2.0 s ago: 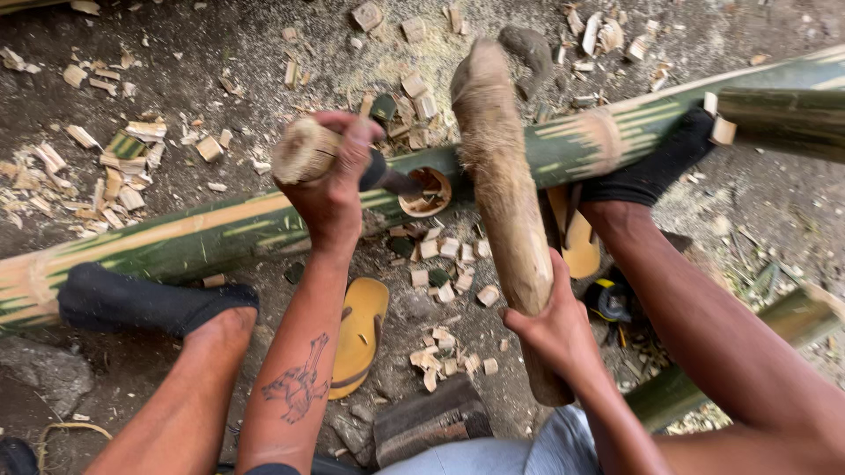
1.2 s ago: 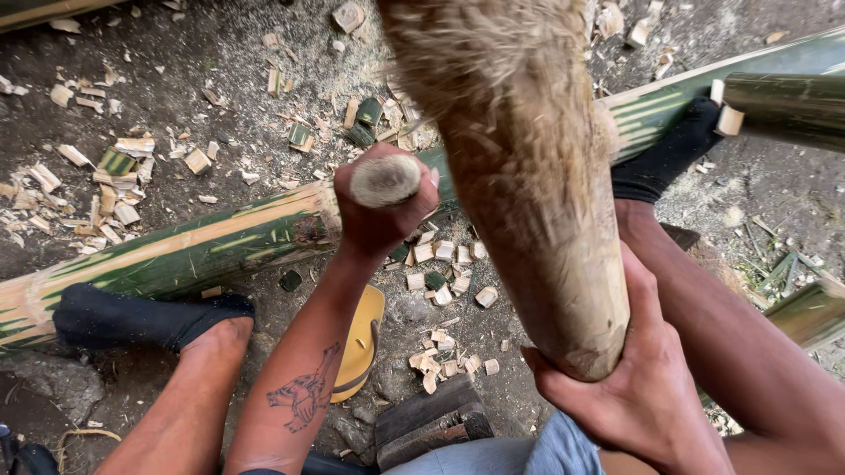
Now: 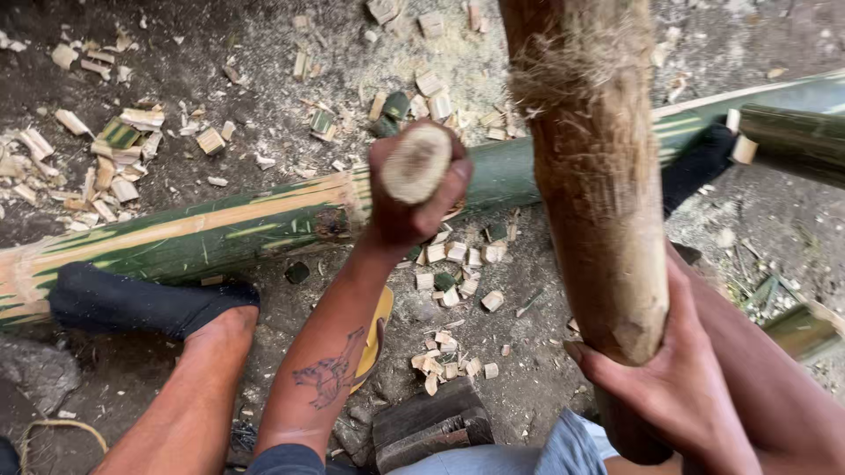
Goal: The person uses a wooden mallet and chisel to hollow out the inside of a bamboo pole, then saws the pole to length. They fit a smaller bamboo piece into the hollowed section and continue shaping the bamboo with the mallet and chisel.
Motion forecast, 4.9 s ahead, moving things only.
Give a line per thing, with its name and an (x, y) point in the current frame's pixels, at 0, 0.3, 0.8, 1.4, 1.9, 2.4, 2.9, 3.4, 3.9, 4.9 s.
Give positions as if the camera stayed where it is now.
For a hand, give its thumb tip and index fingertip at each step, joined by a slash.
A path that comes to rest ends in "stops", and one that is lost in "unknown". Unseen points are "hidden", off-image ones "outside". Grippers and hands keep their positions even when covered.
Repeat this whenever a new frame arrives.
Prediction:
wooden log mallet: (601, 198) (604, 189) (569, 197) (513, 249) (510, 235) (642, 204) (490, 203) (524, 248) (554, 259) (636, 209)
wooden-handled chisel: (417, 169) (443, 173) (456, 198) (442, 242) (411, 203) (425, 185) (423, 216) (454, 256) (467, 276) (426, 201)
left hand: (468, 166)/(466, 170) (487, 176)/(474, 178) (499, 194)/(487, 199) (513, 236)/(503, 184) (444, 170)/(428, 160) (469, 173)/(462, 174) (481, 214)/(461, 207) (497, 257)/(482, 238) (514, 288)/(508, 278) (468, 190)/(464, 183)
right hand: (580, 354)/(650, 252) (574, 346)/(643, 237) (586, 384)/(657, 241) (579, 446)/(636, 302) (569, 426)/(623, 313) (618, 395)/(706, 271) (577, 394)/(615, 266) (565, 444)/(621, 313) (559, 418)/(623, 323) (597, 400)/(692, 261)

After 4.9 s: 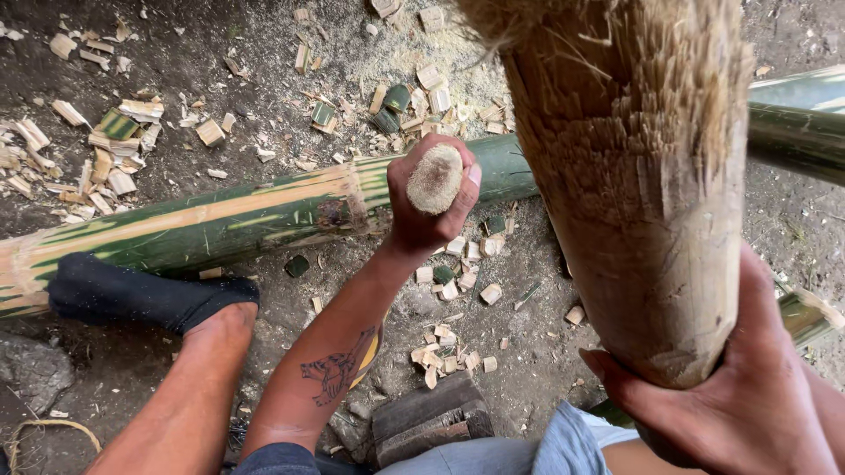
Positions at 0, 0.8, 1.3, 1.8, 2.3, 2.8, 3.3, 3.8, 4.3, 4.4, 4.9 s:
wooden log mallet: (640, 185) (526, 244) (571, 241) (548, 211) (634, 235) (634, 235) (634, 235) (634, 235) (634, 235) (608, 239) (615, 241)
wooden-handled chisel: (434, 182) (449, 226) (496, 174) (479, 174) (480, 283) (452, 306) stops
short bamboo tube with tan band: hidden hidden hidden hidden hidden hidden (677, 425) outside hidden (707, 439) (659, 387)
left hand: (475, 171)/(470, 166) (475, 181)/(468, 156) (509, 145)/(494, 133) (495, 140)/(481, 124) (506, 238)/(485, 205) (529, 261)/(522, 252) outside outside unknown
right hand: (605, 369)/(697, 228) (583, 412)/(624, 303) (544, 332)/(599, 278) (508, 308)/(548, 289) (523, 296)/(536, 272) (537, 347)/(560, 294) (687, 385)/(757, 420) outside (629, 285)/(697, 250) (575, 301)/(622, 277) (590, 350)/(608, 297)

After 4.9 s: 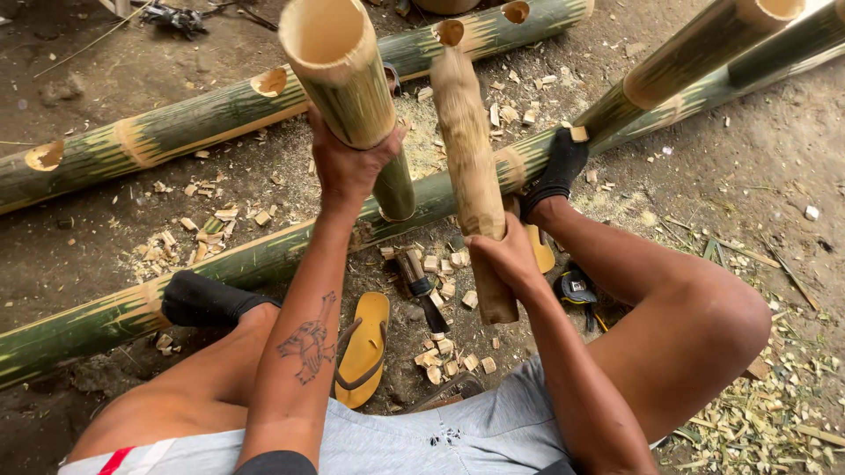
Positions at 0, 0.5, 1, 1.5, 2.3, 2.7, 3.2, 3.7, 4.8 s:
wooden log mallet: (474, 185) (494, 121) (565, 106) (543, 120) (479, 139) (472, 141) (479, 141) (525, 83) (512, 257)
short bamboo tube with tan band: (367, 132) (397, 141) (393, 148) (406, 150) (400, 153) (399, 158) (395, 161) (399, 161) (387, 129)
left hand: (402, 129)/(348, 88) (434, 155)/(372, 103) (433, 146)/(388, 70) (444, 155)/(398, 83) (437, 161)/(394, 97) (434, 171)/(395, 101) (433, 173)/(395, 112) (433, 169)/(394, 110) (423, 135)/(377, 76)
right hand: (468, 240)/(484, 219) (493, 225)/(549, 77) (529, 227)/(645, 13) (564, 262)/(624, 90) (491, 247)/(515, 92) (498, 250)/(543, 103) (493, 270)/(523, 133) (557, 260)/(611, 114) (495, 263)/(519, 210)

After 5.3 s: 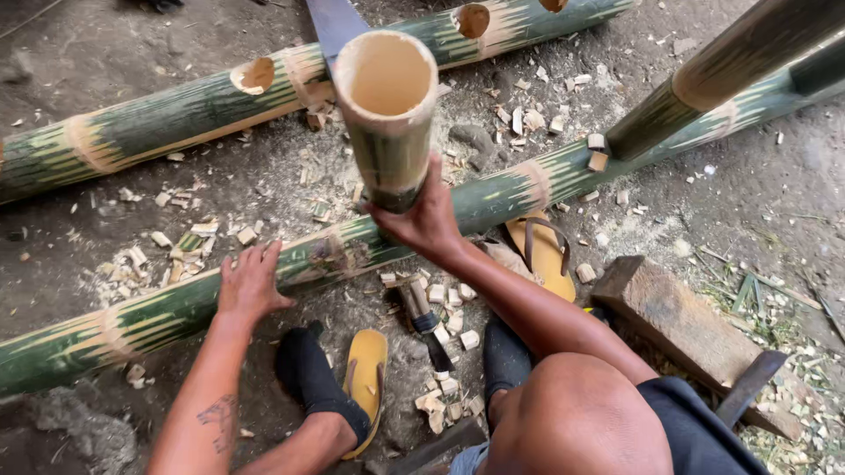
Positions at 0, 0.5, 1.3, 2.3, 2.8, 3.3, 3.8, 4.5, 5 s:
long bamboo pole with several pegs: (469, 207) (449, 216) (602, 175) outside stops
short bamboo tube with tan band: (393, 158) (548, 149) (714, 269) (667, 236) stops
long bamboo pole with open holes: (172, 116) (172, 116) (172, 116) (172, 116) (172, 116) (172, 116) (172, 116) (172, 116) outside
left hand: (293, 314)/(277, 239) (382, 278)/(365, 215) (503, 248)/(503, 180) (409, 216)/(408, 210) (153, 249)/(167, 246) unknown
right hand: (368, 210)/(412, 153) (503, 197)/(511, 162) (715, 275)/(697, 281) (438, 243)/(417, 223) (100, 290)/(123, 264) unknown

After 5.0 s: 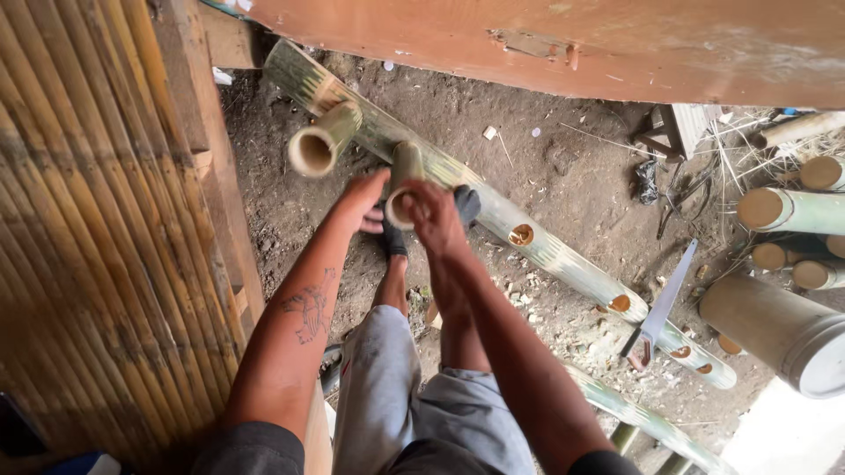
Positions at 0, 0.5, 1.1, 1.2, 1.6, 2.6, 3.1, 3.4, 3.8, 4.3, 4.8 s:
short green-yellow bamboo tube: (405, 185) (398, 209) (402, 187) (386, 198) (414, 208) (414, 209) (427, 232) (414, 232) (437, 224) (436, 240) (444, 246)
long bamboo pole with open holes: (548, 255) (547, 249) (548, 249) (541, 253) (559, 268) (557, 249) (564, 264) (565, 266) (580, 264) (575, 269) (581, 271)
short green bamboo tube: (326, 137) (326, 137) (326, 137) (326, 137) (326, 137) (326, 137) (341, 194) (347, 191) (358, 182) (351, 192) (350, 196)
left hand: (388, 173)/(384, 187) (382, 178)/(371, 197) (359, 184)/(351, 194) (368, 163)/(361, 174) (422, 190)/(419, 203) (416, 202)/(401, 202) (351, 227)/(340, 200) (358, 232)/(349, 205) (364, 220)/(358, 191) (348, 232)/(341, 206) (359, 229)/(352, 204)
right hand: (412, 209)/(408, 198) (386, 194)/(375, 206) (437, 182)/(394, 183) (433, 195)/(418, 217) (400, 195)/(377, 197) (431, 209)/(408, 212) (462, 225)/(441, 240) (408, 250)/(408, 229) (424, 212)/(409, 219) (430, 242)/(416, 252) (462, 250)/(444, 258)

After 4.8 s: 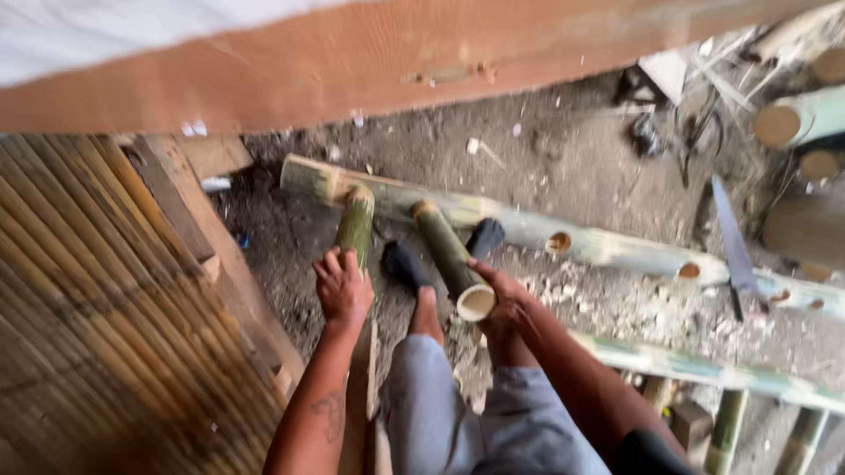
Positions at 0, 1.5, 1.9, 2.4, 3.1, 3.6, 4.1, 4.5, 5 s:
short green-yellow bamboo tube: (452, 260) (694, 430) outside outside outside outside (738, 388) (673, 398) (641, 379)
short green bamboo tube: (353, 237) (363, 146) (363, 146) (363, 146) (363, 146) hidden hidden hidden hidden
left hand: (364, 268)/(350, 247) (560, 272)/(545, 254) outside outside outside outside (697, 357)/(694, 350) (596, 378)/(585, 371) (573, 355)/(571, 354)
right hand: (469, 259)/(456, 272) outside/(682, 452) outside outside outside outside (753, 423)/(748, 389) (683, 428)/(685, 393) (642, 404)/(642, 381)

